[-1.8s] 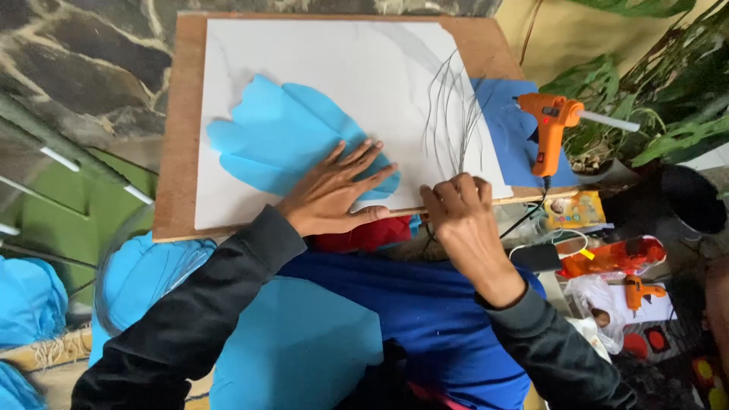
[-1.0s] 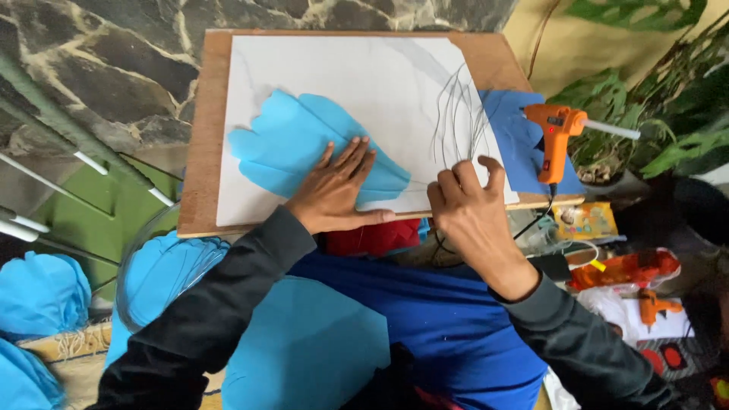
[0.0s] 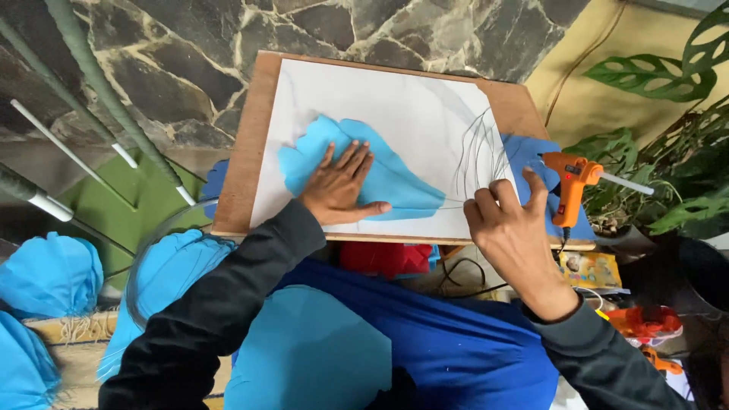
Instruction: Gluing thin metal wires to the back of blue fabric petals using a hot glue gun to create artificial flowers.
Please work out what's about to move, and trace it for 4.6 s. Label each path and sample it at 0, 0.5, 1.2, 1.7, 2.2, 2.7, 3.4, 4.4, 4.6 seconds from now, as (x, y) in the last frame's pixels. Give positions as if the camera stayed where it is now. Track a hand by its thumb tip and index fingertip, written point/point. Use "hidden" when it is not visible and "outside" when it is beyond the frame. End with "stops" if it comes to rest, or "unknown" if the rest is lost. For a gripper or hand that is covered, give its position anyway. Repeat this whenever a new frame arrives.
blue fabric petal with wire ribs: (351, 171) (355, 170) (355, 169) (351, 167) (375, 179) (366, 179) (406, 203) outside outside
left hand: (389, 211)/(369, 158) (387, 207)/(364, 156) (375, 182)/(356, 140) (374, 182)/(353, 140) (407, 308)/(416, 295) (415, 294)/(427, 292) (466, 339)/(475, 334) (441, 375)/(444, 352) (417, 381)/(422, 356)
right hand: (477, 201)/(480, 208) (473, 172)/(475, 167) (477, 191)/(476, 184) (483, 164)/(483, 164) (455, 299)/(458, 305) (454, 344)/(466, 307) (455, 361)/(445, 353) outside outside

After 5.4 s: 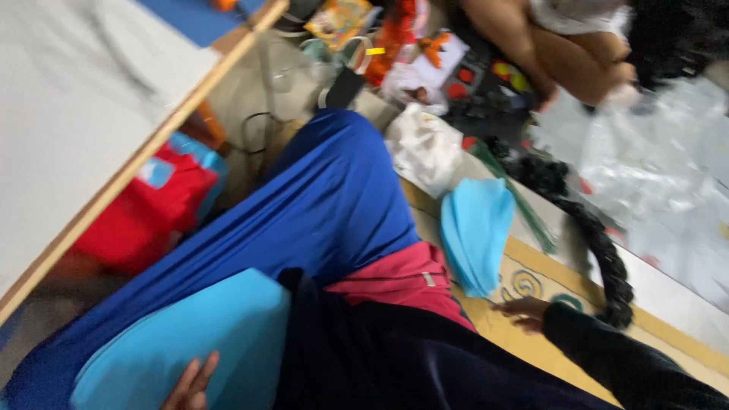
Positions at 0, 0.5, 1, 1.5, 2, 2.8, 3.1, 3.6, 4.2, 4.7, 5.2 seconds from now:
plain blue fabric petal: (188, 342) (188, 342) (188, 342) outside outside outside outside outside outside outside outside
left hand: (193, 393)/(202, 366) outside outside outside outside outside outside outside outside outside outside
right hand: (503, 313)/(502, 308) (408, 258)/(409, 249) (218, 341)/(202, 324) (198, 340)/(192, 327) (205, 330)/(199, 340) outside outside outside outside outside outside

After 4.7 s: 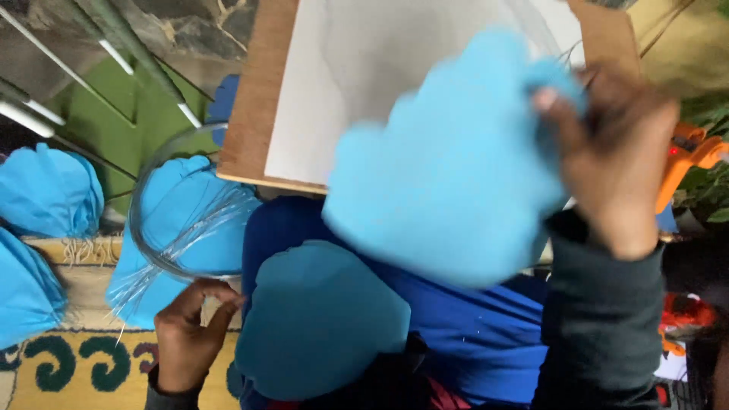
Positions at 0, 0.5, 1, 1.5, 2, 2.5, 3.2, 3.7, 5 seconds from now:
plain blue fabric petal: (453, 171) (457, 52) (448, 117) (457, 121) (431, 109) (419, 122) (420, 128) (428, 122) (386, 97)
left hand: (236, 306)/(232, 299) (248, 311)/(251, 296) (258, 264)/(266, 259) (481, 220)/(472, 156) (405, 196)/(405, 163) (395, 168)/(396, 132) (385, 158)/(386, 124) (391, 150)/(395, 116) (384, 121)/(369, 127)
right hand: (534, 101)/(547, 100) (475, 138)/(469, 150) (381, 229)/(395, 163) (481, 343)/(497, 303) (554, 332)/(575, 316) (546, 344)/(566, 330) (529, 329)/(546, 320) (546, 336)/(560, 325) (495, 305)/(498, 277)

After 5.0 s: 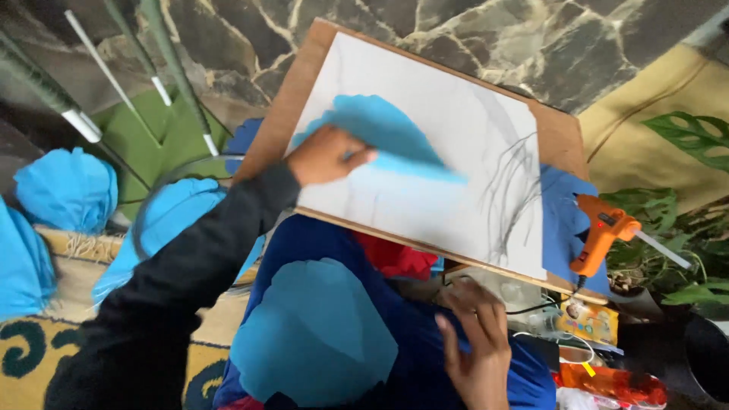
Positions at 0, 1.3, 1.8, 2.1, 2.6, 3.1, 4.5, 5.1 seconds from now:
plain blue fabric petal: (374, 141) (394, 139) (398, 138) (392, 169) (384, 159) (392, 158) stops
thin metal wire: hidden hidden hidden hidden hidden (511, 234) (543, 256) (496, 310)
left hand: (370, 159)/(358, 163) (378, 155)/(366, 162) (377, 155)/(364, 160) (379, 156)/(374, 150) (409, 223)/(417, 186) (414, 225)/(416, 188) (525, 313)/(529, 299) (501, 350)/(511, 330)
right hand: (439, 319)/(443, 294) (383, 307)/(405, 305) (366, 255)/(370, 219) (395, 343)/(415, 329) (515, 315)/(518, 304) (477, 287)/(468, 296) (485, 338)/(466, 329) (475, 382)/(458, 393)

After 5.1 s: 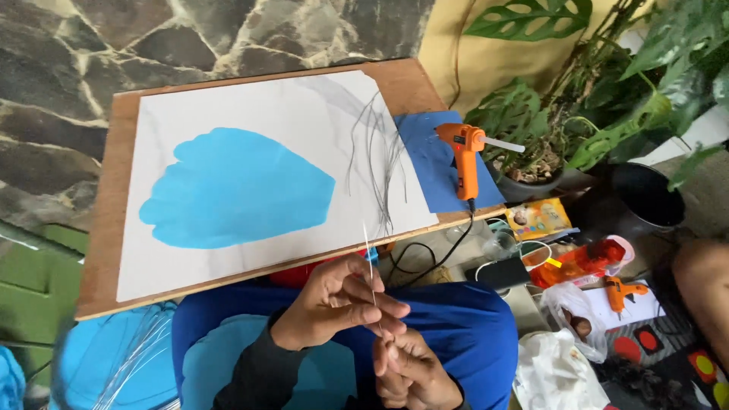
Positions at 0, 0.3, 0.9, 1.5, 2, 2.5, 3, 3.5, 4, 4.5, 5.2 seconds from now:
thin metal wire: (371, 279) (375, 276) (359, 263) (358, 255) (354, 260) (347, 266) (345, 265) (355, 245) (356, 227) (379, 266) (346, 236)
left hand: (372, 318)/(376, 294) (376, 309)/(374, 284) (354, 262)/(350, 243) (347, 236)/(344, 216) (331, 220)/(327, 208) (311, 209)/(314, 189) (305, 200)/(307, 189) (323, 212)/(334, 196) (367, 273)/(370, 248) (380, 279)/(381, 246) (340, 221)/(346, 211)
right hand: (393, 349)/(383, 369) (395, 352)/(390, 363) (387, 354)/(386, 367) (391, 367)/(392, 375) (388, 368)/(389, 375) (385, 371)/(384, 381) (383, 372)/(388, 381) (394, 341)/(396, 356) (391, 321)/(379, 320) (397, 321)/(389, 318) (372, 322)/(364, 317)

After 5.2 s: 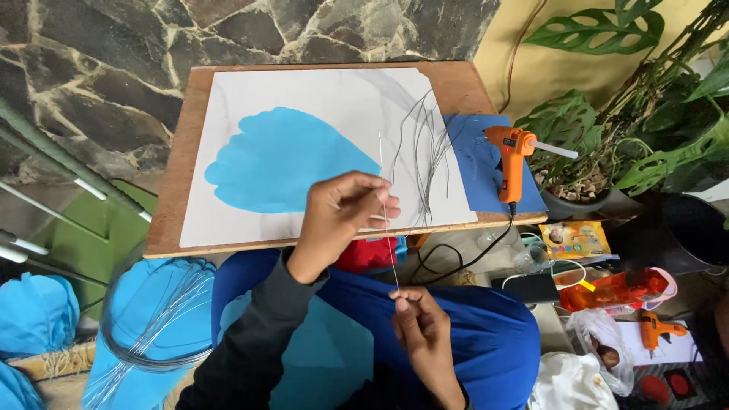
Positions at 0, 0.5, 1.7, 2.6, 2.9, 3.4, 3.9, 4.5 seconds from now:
plain blue fabric petal: (290, 161) (290, 161) (277, 162) (272, 177) (271, 176) (276, 173) stops
thin metal wire: (385, 216) (379, 213) (454, 240) (302, 164) (302, 165) (304, 168) stops
left hand: (384, 199)/(390, 190) (367, 162)/(367, 158) (318, 175)/(299, 147) (283, 164)/(287, 138) (281, 162)/(293, 148) (286, 163)/(286, 136) (284, 160)/(286, 135) (304, 163)/(290, 139)
right hand: (398, 303)/(391, 298) (403, 304)/(400, 293) (463, 278)/(463, 269) (339, 219)/(330, 205) (339, 220)/(326, 204) (340, 239)/(329, 215) (340, 243)/(333, 223) (344, 249)/(335, 226)

